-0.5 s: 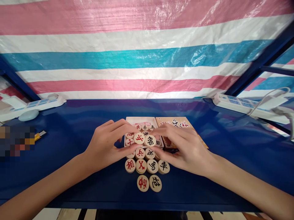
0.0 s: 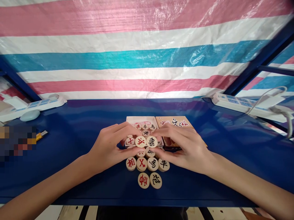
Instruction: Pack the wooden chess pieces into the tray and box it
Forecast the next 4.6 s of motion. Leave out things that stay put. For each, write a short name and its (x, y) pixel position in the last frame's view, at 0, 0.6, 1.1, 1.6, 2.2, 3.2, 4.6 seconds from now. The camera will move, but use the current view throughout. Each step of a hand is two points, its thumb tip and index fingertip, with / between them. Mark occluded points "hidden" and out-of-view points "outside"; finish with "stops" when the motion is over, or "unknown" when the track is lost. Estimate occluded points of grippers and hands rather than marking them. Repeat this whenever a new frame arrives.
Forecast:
wooden chess piece, red 兵: (141, 142) (140, 141) (143, 136) (142, 140) (142, 141) (141, 140) hidden
wooden chess piece, black 象: (152, 142) (151, 143) (153, 142) (154, 142) (153, 141) (153, 140) (155, 117)
left hand: (141, 148)/(141, 138) (141, 146)/(139, 138) (139, 143)/(143, 132) (138, 145)/(141, 136) (138, 146)/(141, 137) (139, 145)/(140, 136) (131, 119)/(133, 115)
right hand: (156, 149)/(154, 139) (155, 150)/(153, 140) (156, 151)/(155, 139) (156, 149)/(155, 138) (156, 150)/(154, 137) (156, 148)/(153, 137) (157, 121)/(154, 115)

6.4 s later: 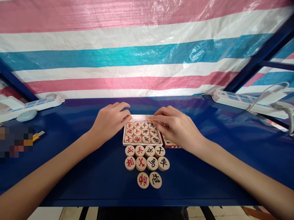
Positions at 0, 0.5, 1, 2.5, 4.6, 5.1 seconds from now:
wooden chess piece, red 兵: (130, 118) (130, 118) (129, 119) (128, 124) stops
right hand: (156, 122)/(150, 121) (155, 124)/(152, 125) (156, 124)/(154, 126) (158, 127)/(149, 117) unknown

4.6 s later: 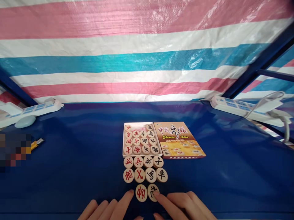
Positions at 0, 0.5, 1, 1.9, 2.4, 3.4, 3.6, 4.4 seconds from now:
wooden chess piece, red 帥: (142, 193) hidden hidden (139, 136) (139, 137) (137, 138) (137, 139) (138, 142)

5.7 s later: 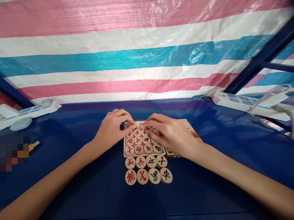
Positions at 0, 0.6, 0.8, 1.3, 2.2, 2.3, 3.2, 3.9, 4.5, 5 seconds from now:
left hand: (135, 125)/(133, 125) (133, 124)/(135, 125) (133, 124)/(136, 124) (132, 124)/(136, 124) (133, 127)/(138, 126) (133, 126)/(138, 125) (137, 134)/(140, 129) (137, 136)/(142, 130) (136, 132)/(140, 126) (136, 135)/(141, 132)
right hand: (150, 130)/(146, 128) (153, 133)/(147, 133) (152, 133)/(146, 132) (153, 134)/(144, 130) (151, 134)/(145, 131) (152, 134)/(145, 131) stops

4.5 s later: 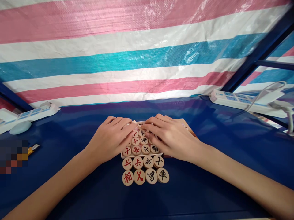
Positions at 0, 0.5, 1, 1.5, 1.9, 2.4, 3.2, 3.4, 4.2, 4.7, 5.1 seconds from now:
left hand: (133, 133)/(137, 127) (133, 136)/(138, 132) (133, 136)/(138, 132) (133, 136)/(139, 133) (129, 126)/(132, 122) (132, 128)/(129, 123) (132, 132)/(135, 135) (132, 131)/(136, 134) (129, 127)/(131, 129) (129, 128)/(134, 126) (130, 127)/(133, 126)
right hand: (150, 135)/(142, 131) (150, 136)/(141, 130) (150, 136)/(142, 131) (151, 137)/(142, 132) (151, 135)/(140, 130) (150, 134)/(141, 131) (150, 137)/(143, 136) (149, 137)/(142, 136) (149, 137)/(141, 134) (146, 139)/(137, 131) (147, 138)/(136, 130)

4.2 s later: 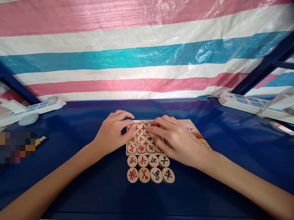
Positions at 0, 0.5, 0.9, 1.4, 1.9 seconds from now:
right hand: (155, 136)/(147, 133) (152, 138)/(142, 130) (153, 137)/(142, 129) (151, 138)/(141, 130) (157, 128)/(149, 122)

